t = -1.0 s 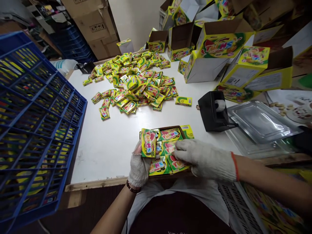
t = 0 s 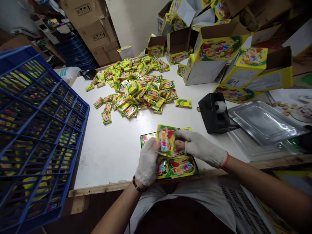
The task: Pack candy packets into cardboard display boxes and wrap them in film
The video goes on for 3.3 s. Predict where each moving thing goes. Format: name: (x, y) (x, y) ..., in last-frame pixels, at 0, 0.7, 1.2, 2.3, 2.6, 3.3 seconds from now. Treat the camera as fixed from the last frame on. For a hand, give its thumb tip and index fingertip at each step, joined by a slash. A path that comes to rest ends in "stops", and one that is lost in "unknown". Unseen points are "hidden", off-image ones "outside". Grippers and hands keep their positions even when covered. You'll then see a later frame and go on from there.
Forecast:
yellow-green candy packet: hidden (130, 111) (145, 114) (153, 136) (154, 140) hidden
left hand: (161, 141)/(164, 141) (134, 114)/(126, 112) (146, 121)/(143, 112) (163, 140)/(163, 128) (160, 146)/(154, 134) (168, 160)/(169, 148)
right hand: (173, 144)/(168, 143) (175, 149)/(170, 149) (176, 125)/(172, 118) (173, 138)/(169, 125) (175, 159)/(176, 138) (227, 132)/(222, 124)

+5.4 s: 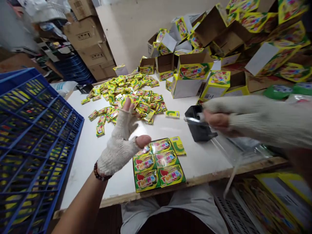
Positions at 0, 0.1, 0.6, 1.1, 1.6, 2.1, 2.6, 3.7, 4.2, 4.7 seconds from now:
candy display box: (157, 164) (157, 164) (157, 164) (157, 165) (158, 163) (160, 163) (159, 164) (158, 162) (155, 146) (155, 145)
clear plastic lid: (219, 150) (171, 170) (158, 163) (158, 165) (157, 164) (157, 163) (157, 164) (156, 161) (154, 145) (154, 145)
left hand: (148, 131)/(134, 105) (144, 131)/(139, 117) (135, 144)/(137, 149) (171, 155)/(170, 143) (182, 168)/(176, 147) (180, 167)/(176, 147) (181, 169)/(177, 147) (170, 194)/(179, 178) (157, 168)/(166, 162) (154, 167)/(158, 167)
right hand: (204, 121)/(219, 123) (166, 126)/(177, 128) (163, 137)/(167, 139) (173, 153)/(168, 143) (196, 163)/(192, 161) (212, 131)/(213, 134) (205, 147)/(212, 154) (191, 154)/(194, 157) unknown

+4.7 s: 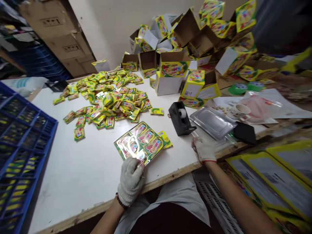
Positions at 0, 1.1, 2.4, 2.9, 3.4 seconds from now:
left hand: (140, 166)/(144, 166) (144, 163)/(144, 165) (133, 166)/(137, 165) stops

